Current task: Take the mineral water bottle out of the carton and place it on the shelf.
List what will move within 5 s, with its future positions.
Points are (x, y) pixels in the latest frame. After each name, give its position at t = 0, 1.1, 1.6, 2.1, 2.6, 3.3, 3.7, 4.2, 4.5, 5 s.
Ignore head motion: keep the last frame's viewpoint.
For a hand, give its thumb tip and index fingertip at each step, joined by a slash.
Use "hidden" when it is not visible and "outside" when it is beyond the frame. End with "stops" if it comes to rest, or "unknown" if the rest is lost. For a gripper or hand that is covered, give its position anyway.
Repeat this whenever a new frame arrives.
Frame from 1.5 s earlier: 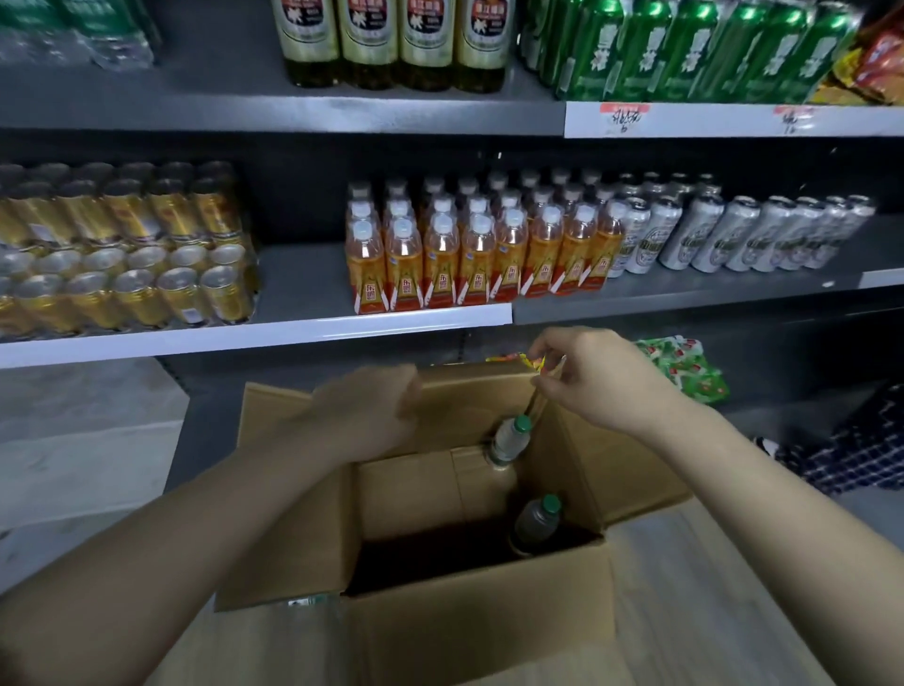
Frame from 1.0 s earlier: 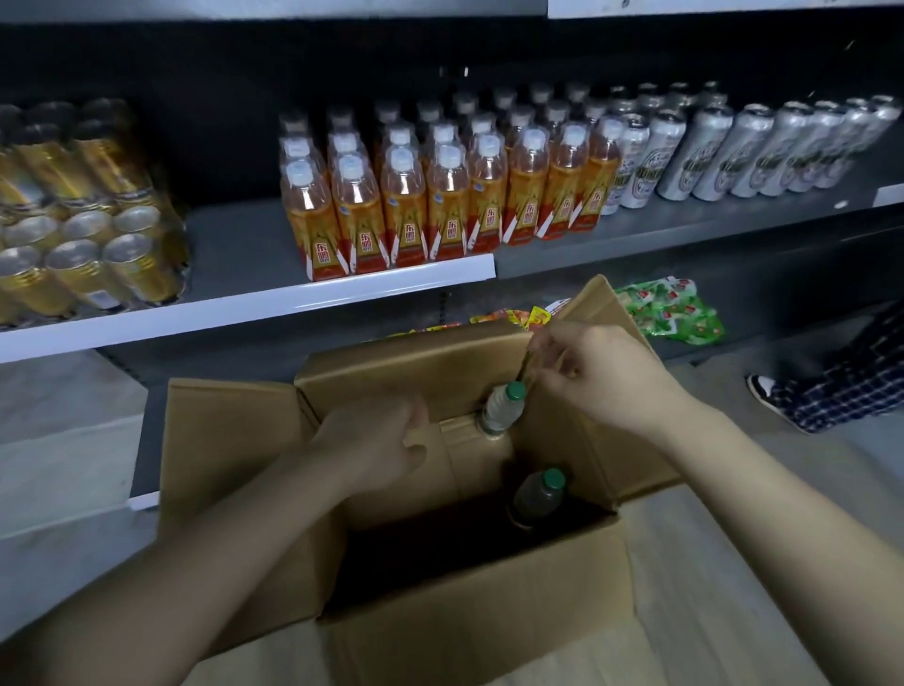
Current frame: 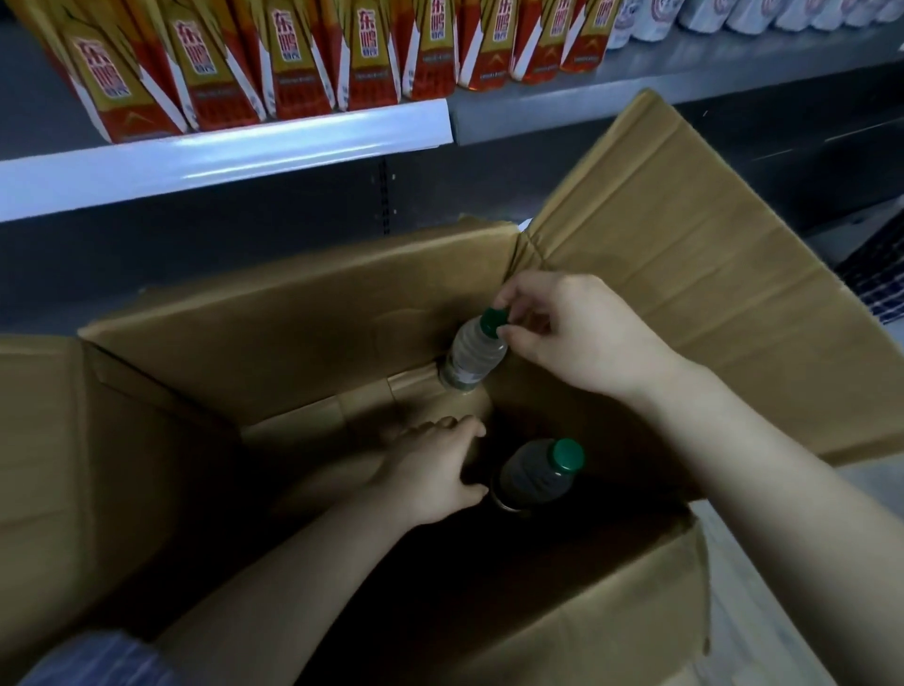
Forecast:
green-capped water bottle: (535, 474) (550, 477) (511, 452) (448, 426) hidden hidden hidden hidden hidden hidden
left hand: (492, 482)/(488, 423) (530, 494)/(544, 427) (511, 494)/(505, 402) (475, 501)/(456, 373) unknown
right hand: (498, 328)/(488, 304) (505, 315)/(498, 291) (500, 297)/(494, 268) (473, 169)/(456, 124) unknown

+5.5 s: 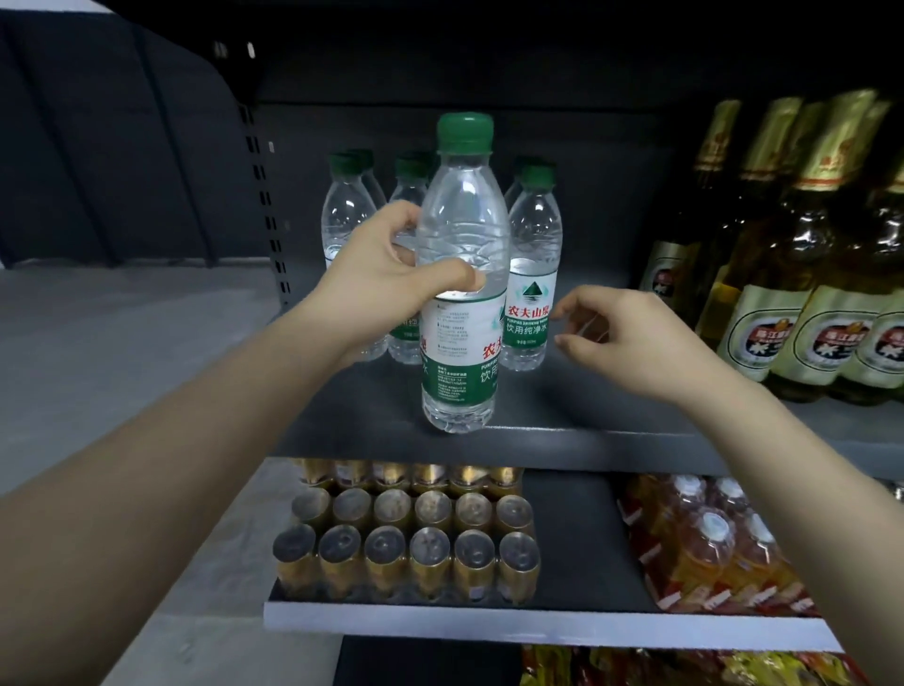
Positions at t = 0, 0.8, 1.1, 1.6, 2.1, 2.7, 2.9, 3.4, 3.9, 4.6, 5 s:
green-capped water bottle: (463, 276) (455, 286) (451, 289) (453, 289) (464, 288) (484, 292) (483, 293) (486, 292) (486, 292) (495, 292) (524, 290)
left hand: (483, 270)/(460, 232) (468, 285)/(452, 247) (467, 282)/(453, 248) (436, 338)/(425, 306) (455, 352)/(444, 295) (455, 353)/(462, 295) (452, 354)/(464, 296) (459, 358)/(470, 297) (481, 370)/(448, 334) (492, 378)/(459, 341) (522, 373)/(484, 337)
right hand: (555, 336)/(548, 320) (529, 325)/(523, 309) (526, 329)/(517, 311) (499, 340)/(477, 300) (514, 341)/(484, 290) (535, 370)/(512, 313) (535, 371)/(511, 313) (536, 372)/(518, 302) (559, 376)/(525, 337) (580, 381)/(553, 363) (604, 383)/(575, 362)

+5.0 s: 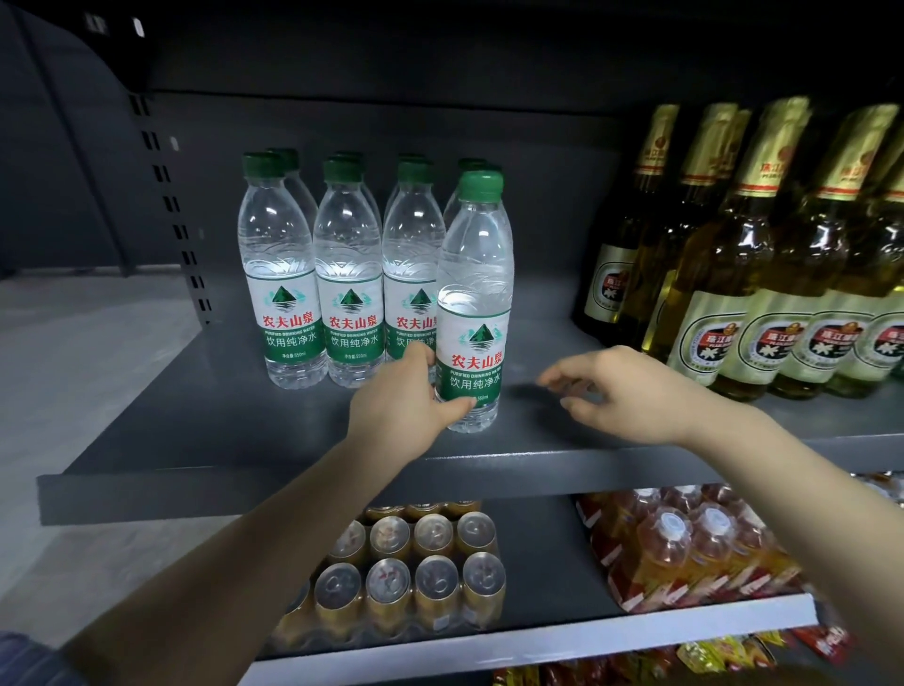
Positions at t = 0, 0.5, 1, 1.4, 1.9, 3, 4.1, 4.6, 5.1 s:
left hand: (476, 392)/(433, 355) (491, 388)/(449, 352) (477, 391)/(451, 370) (470, 427)/(467, 403) (486, 523)/(479, 489) outside outside outside outside
right hand: (563, 399)/(532, 377) (569, 399)/(539, 378) (580, 406)/(547, 383) (598, 432)/(557, 405) (629, 502)/(576, 468) outside outside outside outside

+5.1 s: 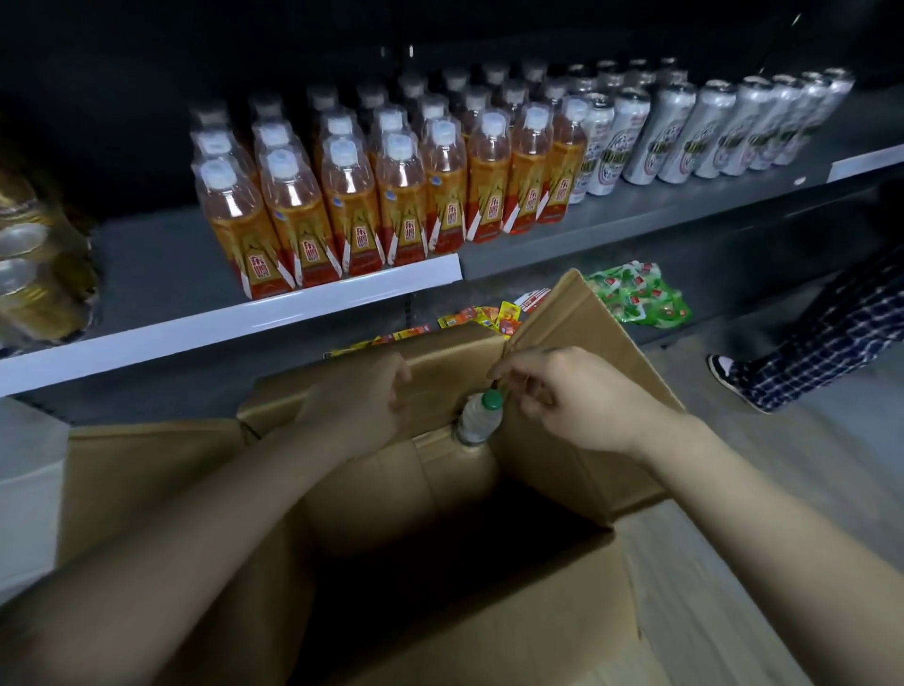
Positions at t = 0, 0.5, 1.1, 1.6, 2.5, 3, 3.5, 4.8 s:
green-capped water bottle: (479, 417) (479, 417) (479, 417) (481, 415) (487, 410) (479, 415) (459, 410) (173, 295)
left hand: (407, 405)/(411, 375) (441, 421)/(434, 403) (467, 426)/(460, 398) (480, 427)/(468, 391) (494, 430)/(482, 391) (491, 433)/(473, 390) (475, 426)/(456, 381) (175, 281)/(41, 191)
right hand: (517, 395)/(485, 371) (501, 442)/(474, 426) (503, 465)/(480, 446) (499, 479)/(479, 462) (498, 474)/(479, 456) (485, 472)/(465, 454) (482, 472)/(457, 450) (319, 346)/(263, 320)

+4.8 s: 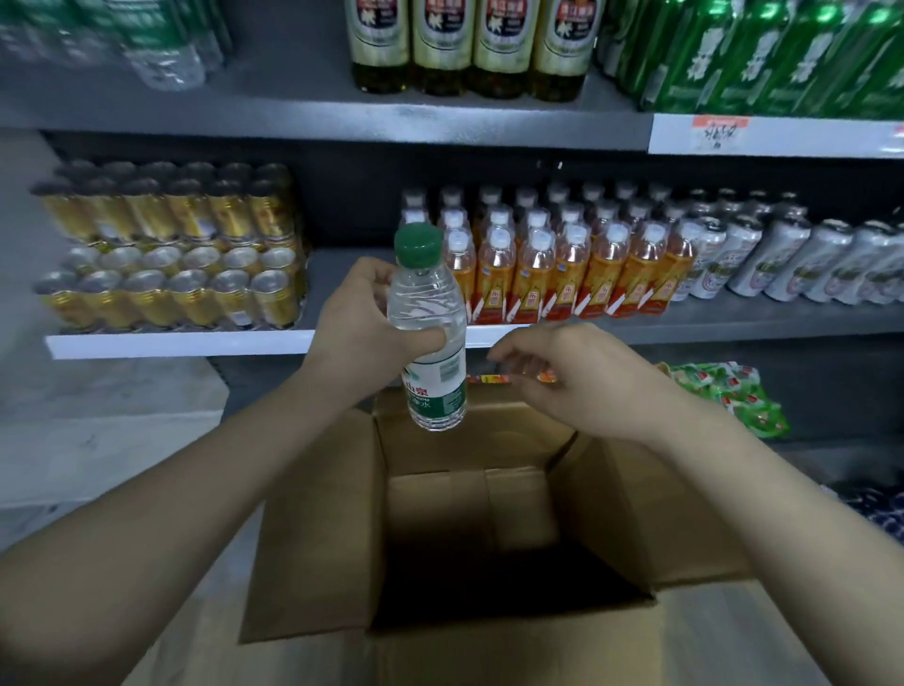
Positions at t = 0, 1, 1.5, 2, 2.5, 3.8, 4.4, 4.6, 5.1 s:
green-capped water bottle: (428, 328) outside outside outside outside outside outside outside outside
left hand: (445, 325)/(404, 273) outside outside outside outside outside outside outside outside
right hand: (511, 374)/(482, 354) (49, 255)/(30, 237) outside (37, 69)/(20, 55) (43, 23)/(26, 7) outside outside outside outside

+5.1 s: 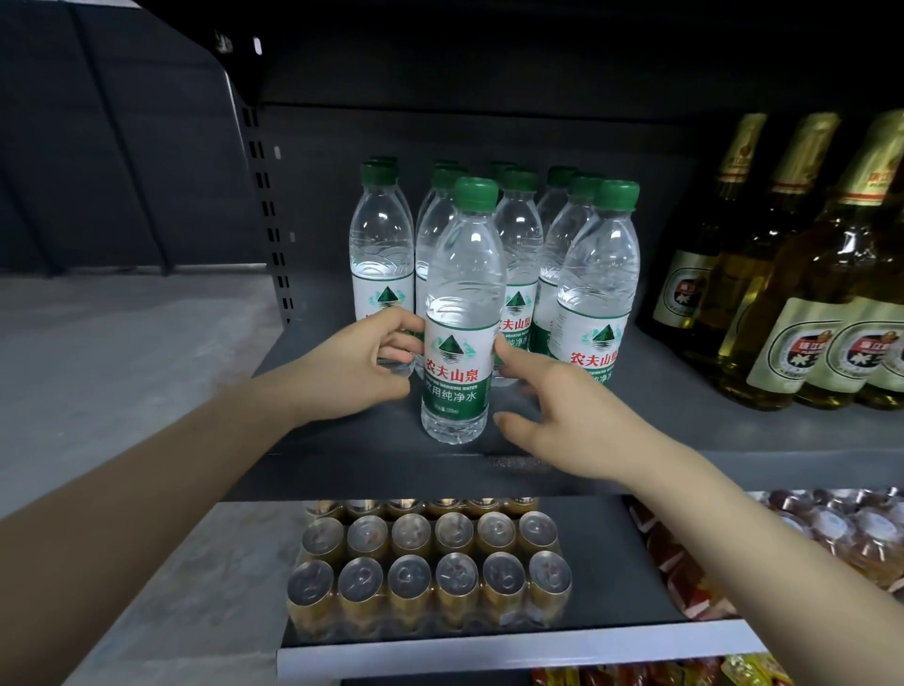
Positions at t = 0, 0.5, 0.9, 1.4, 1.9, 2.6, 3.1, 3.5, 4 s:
green-capped water bottle: (463, 313) (462, 310) (465, 310) (467, 309) (483, 306) (527, 302) stops
left hand: (406, 382)/(437, 339) (416, 398)/(438, 327) (430, 384)/(430, 329) (460, 400)/(435, 351) (479, 395)/(450, 347) (519, 390)/(482, 350) (519, 391)/(481, 354) (505, 420)/(496, 394) (532, 475)/(526, 446)
right hand: (490, 412)/(471, 335) (494, 389)/(468, 330) (514, 387)/(485, 347) (522, 453)/(504, 431) (539, 458)/(520, 440) (568, 464)/(545, 447) (574, 475)/(550, 456) (594, 507)/(565, 486) (636, 562)/(612, 540)

